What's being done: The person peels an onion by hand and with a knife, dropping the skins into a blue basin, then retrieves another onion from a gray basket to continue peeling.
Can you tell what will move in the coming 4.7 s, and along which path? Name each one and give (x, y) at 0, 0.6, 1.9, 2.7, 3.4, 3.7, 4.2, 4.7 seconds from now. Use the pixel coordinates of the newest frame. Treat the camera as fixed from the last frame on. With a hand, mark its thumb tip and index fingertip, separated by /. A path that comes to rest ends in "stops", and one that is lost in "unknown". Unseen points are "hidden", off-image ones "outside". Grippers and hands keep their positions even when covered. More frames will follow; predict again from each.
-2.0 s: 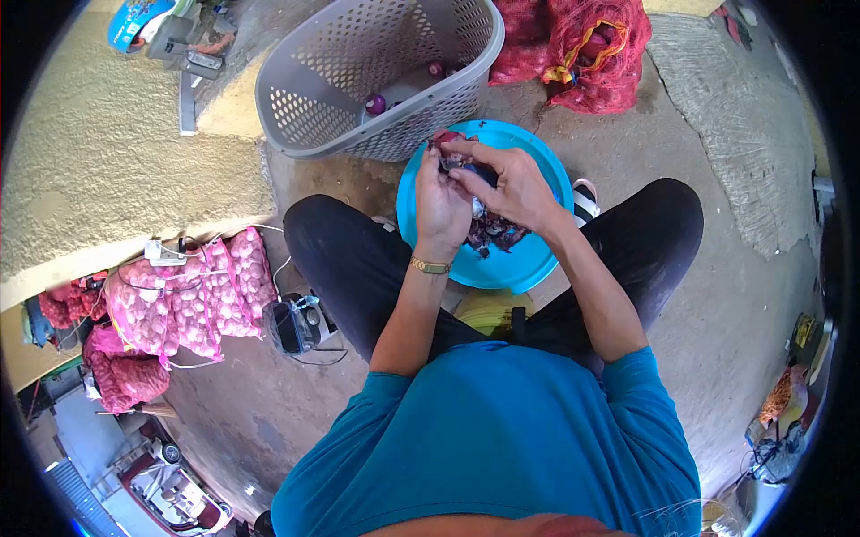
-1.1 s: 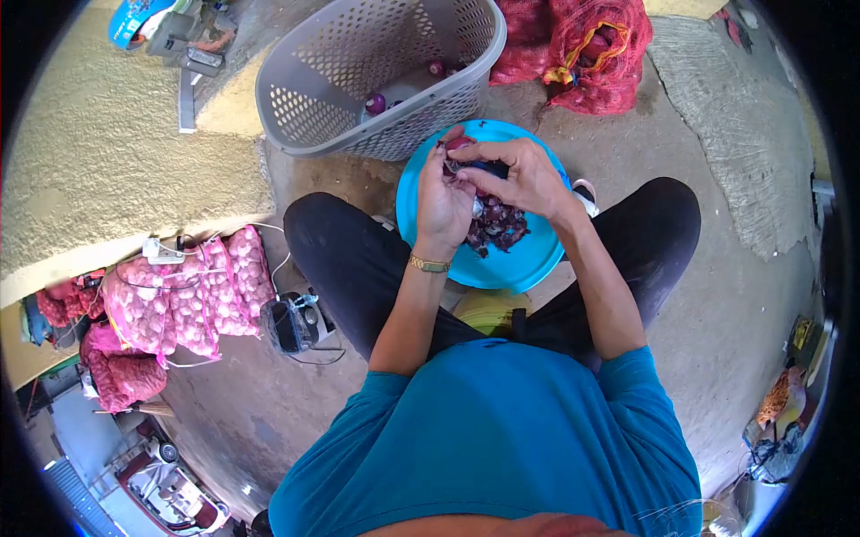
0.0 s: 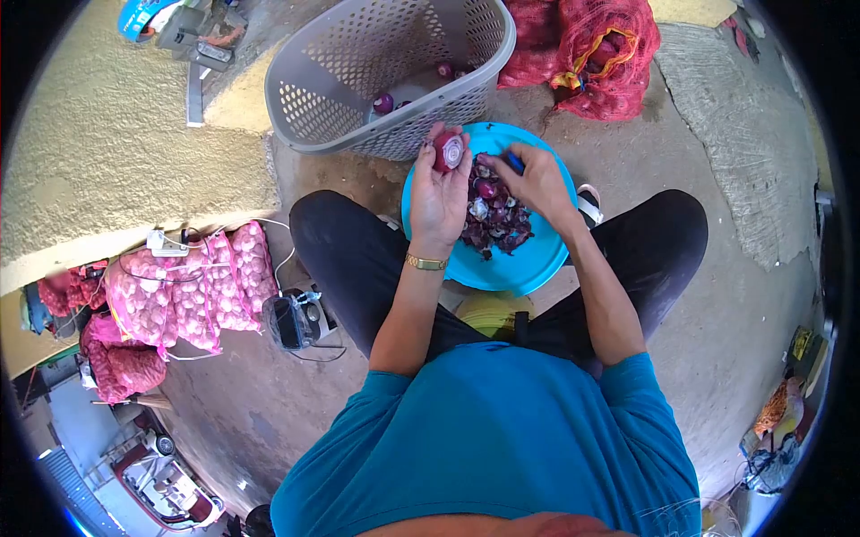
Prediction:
red onion: (449, 150) (461, 150) hidden (466, 181) (468, 174) (475, 168) (477, 148) (468, 136)
blue-handled knife: (515, 162) (520, 145) (523, 175) (497, 162) (507, 151) (512, 148) (518, 140) (518, 142)
left hand: (426, 146)/(441, 126) (443, 148)/(454, 128) (487, 194)/(488, 172) (485, 199)/(466, 166) (491, 188)/(467, 149) (486, 186)/(470, 147) (471, 197)/(475, 185) (472, 158)/(456, 121)
right hand: (492, 165)/(505, 165) (498, 146)/(505, 140) (516, 174)/(525, 181) (481, 168)/(486, 180) (478, 161)/(482, 154) (477, 165)/(484, 152) (480, 165)/(486, 121) (483, 165)/(485, 121)

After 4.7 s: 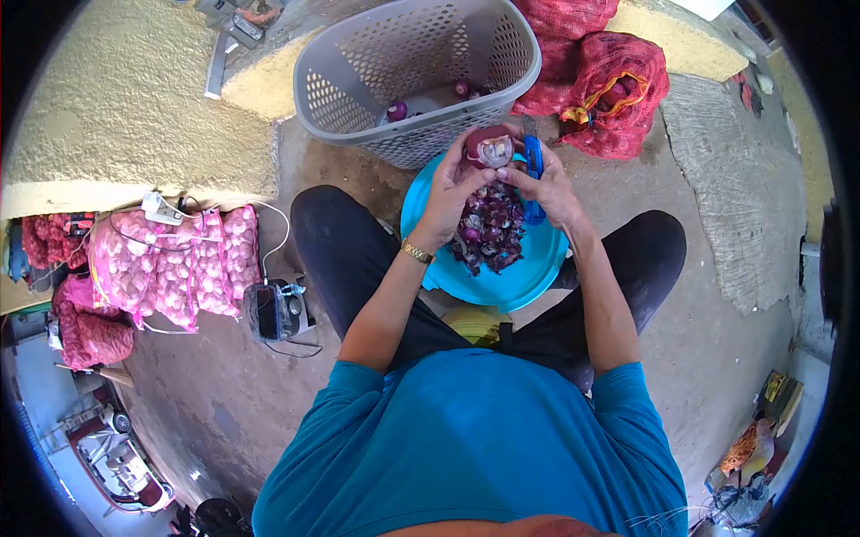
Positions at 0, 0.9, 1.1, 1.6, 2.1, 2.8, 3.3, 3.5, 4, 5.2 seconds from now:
red onion: (489, 148) (495, 162) (500, 169) (509, 153) (515, 151) (506, 145) (509, 140) (512, 139) (495, 157) (448, 149)
left hand: (491, 168)/(478, 133) (487, 190)/(478, 138) (492, 200)/(482, 152) (476, 181)/(466, 156) (466, 243)/(452, 197) (501, 166)/(486, 134) (501, 170)/(496, 140) (490, 165)/(485, 140) (457, 135)/(458, 119) (409, 131)/(445, 119)
right hand: (500, 176)/(505, 137) (502, 188)/(500, 134) (501, 205)/(496, 147) (519, 139)/(507, 139) (526, 138)/(514, 144) (522, 136)/(515, 141) (526, 135)/(510, 128) (531, 132)/(513, 129) (515, 144)/(491, 149) (491, 160)/(480, 140)

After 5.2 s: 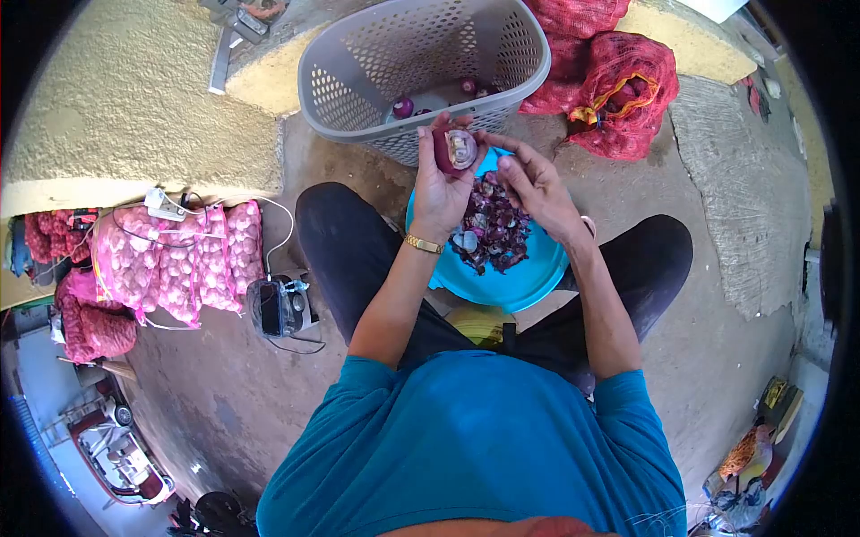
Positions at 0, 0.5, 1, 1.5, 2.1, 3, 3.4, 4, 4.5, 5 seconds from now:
right hand: (499, 161)/(488, 141) (475, 187)/(485, 135) (473, 187)/(484, 130) (475, 186)/(486, 127) (476, 189)/(484, 131) (470, 184)/(483, 131) (475, 179)/(482, 129) (473, 180)/(478, 127) stops

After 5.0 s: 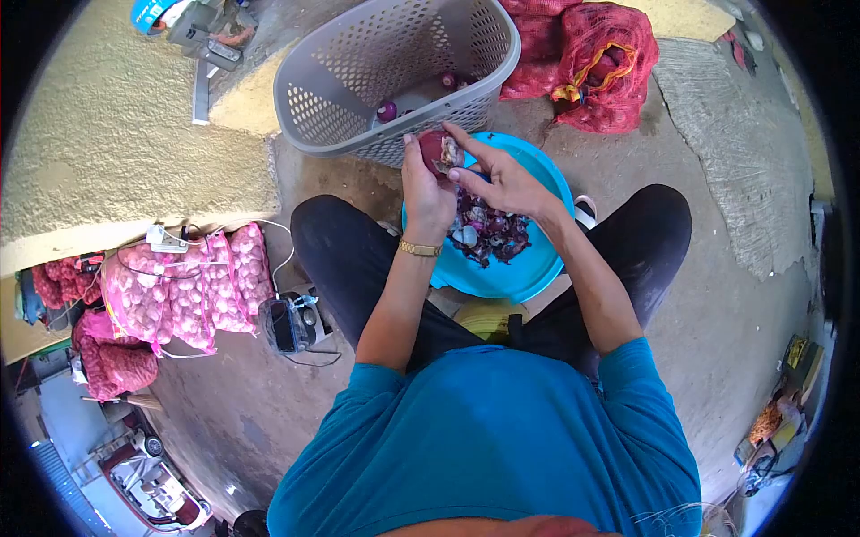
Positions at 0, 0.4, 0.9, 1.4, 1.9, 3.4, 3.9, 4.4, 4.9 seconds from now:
red onion: (441, 152) (442, 157) (449, 164) (448, 165) (455, 169) (459, 172) (439, 161) (451, 176) (454, 175)
blue-handled knife: (477, 175) (476, 172) (479, 169) (479, 169) (496, 164) (500, 148) (495, 147) (490, 164) (485, 169)
left hand: (405, 138)/(432, 126) (406, 143)/(433, 135) (426, 143)/(447, 142) (424, 145)/(444, 142) (429, 143)/(452, 144) (433, 135)/(462, 148) (404, 133)/(442, 137) (440, 141)/(464, 152) (441, 143)/(462, 153)
right hand: (453, 178)/(447, 127) (452, 176)/(445, 131) (466, 180)/(452, 136) (466, 177)/(449, 141) (477, 163)/(469, 130) (469, 158)/(479, 139) (490, 153)/(491, 146) (468, 182)/(493, 165) (464, 182)/(487, 168)

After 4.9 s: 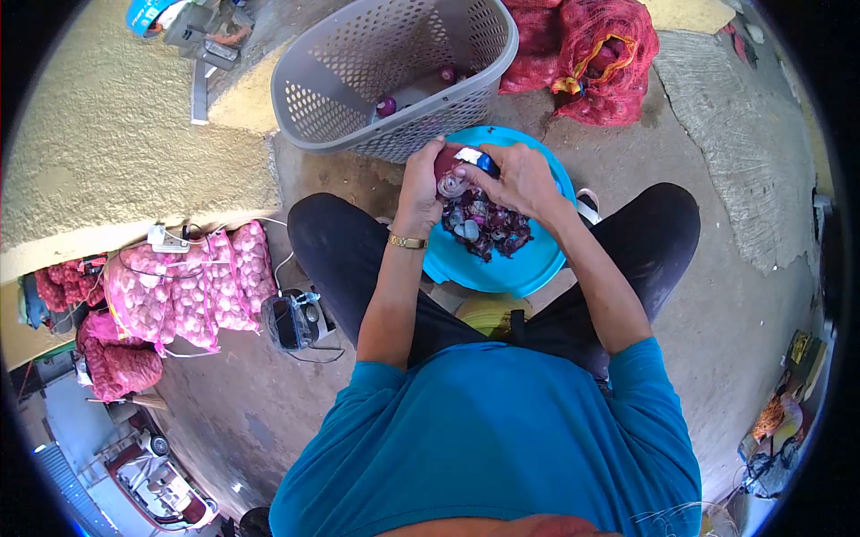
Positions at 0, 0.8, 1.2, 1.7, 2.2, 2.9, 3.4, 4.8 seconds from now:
blue-handled knife: (484, 162) (482, 165) (483, 169) (483, 170) (483, 171) (480, 179) stops
right hand: (463, 176)/(486, 161) (449, 195)/(491, 171) (450, 193)/(491, 177) (458, 192)/(487, 175) (453, 190)/(487, 174) (452, 182)/(472, 178) (457, 183)/(468, 188) (451, 190)/(479, 177)

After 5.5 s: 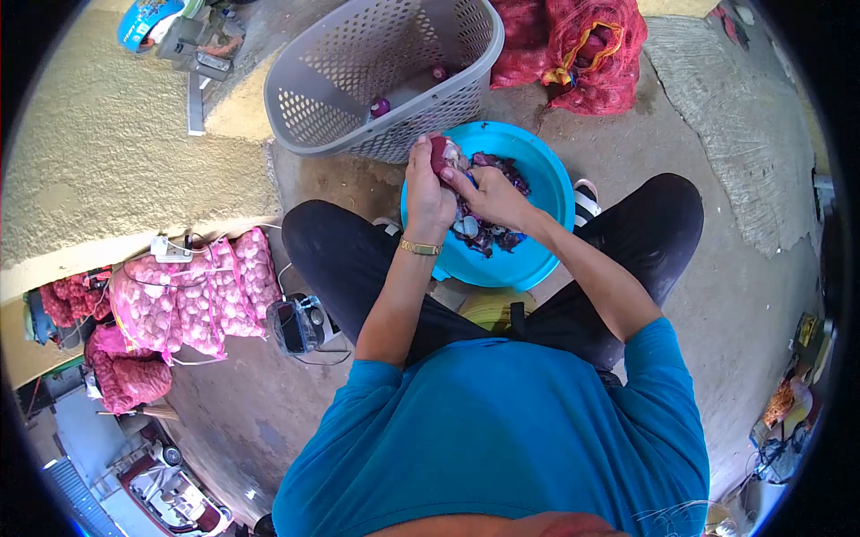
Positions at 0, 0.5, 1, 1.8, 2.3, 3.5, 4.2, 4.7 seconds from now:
red onion: (446, 157) (436, 158) (415, 152) (440, 154) (428, 159) (393, 73) (440, 61) hidden
blue-handled knife: (466, 176) (475, 180) (503, 171) (512, 126) (508, 131) (500, 152) hidden hidden
left hand: (419, 139)/(438, 137) (410, 137)/(426, 136) (388, 134)/(406, 128) (413, 135)/(433, 128) (405, 134)/(423, 135) (363, 48)/(399, 53) (562, 27)/(565, 23) (596, 45)/(593, 41)
right hand: (444, 178)/(459, 195) (447, 185)/(465, 191) (482, 189)/(507, 169) (499, 131)/(507, 133) (484, 138)/(508, 144) (479, 156)/(495, 158) (514, 225)/(522, 209) (499, 216)/(509, 207)

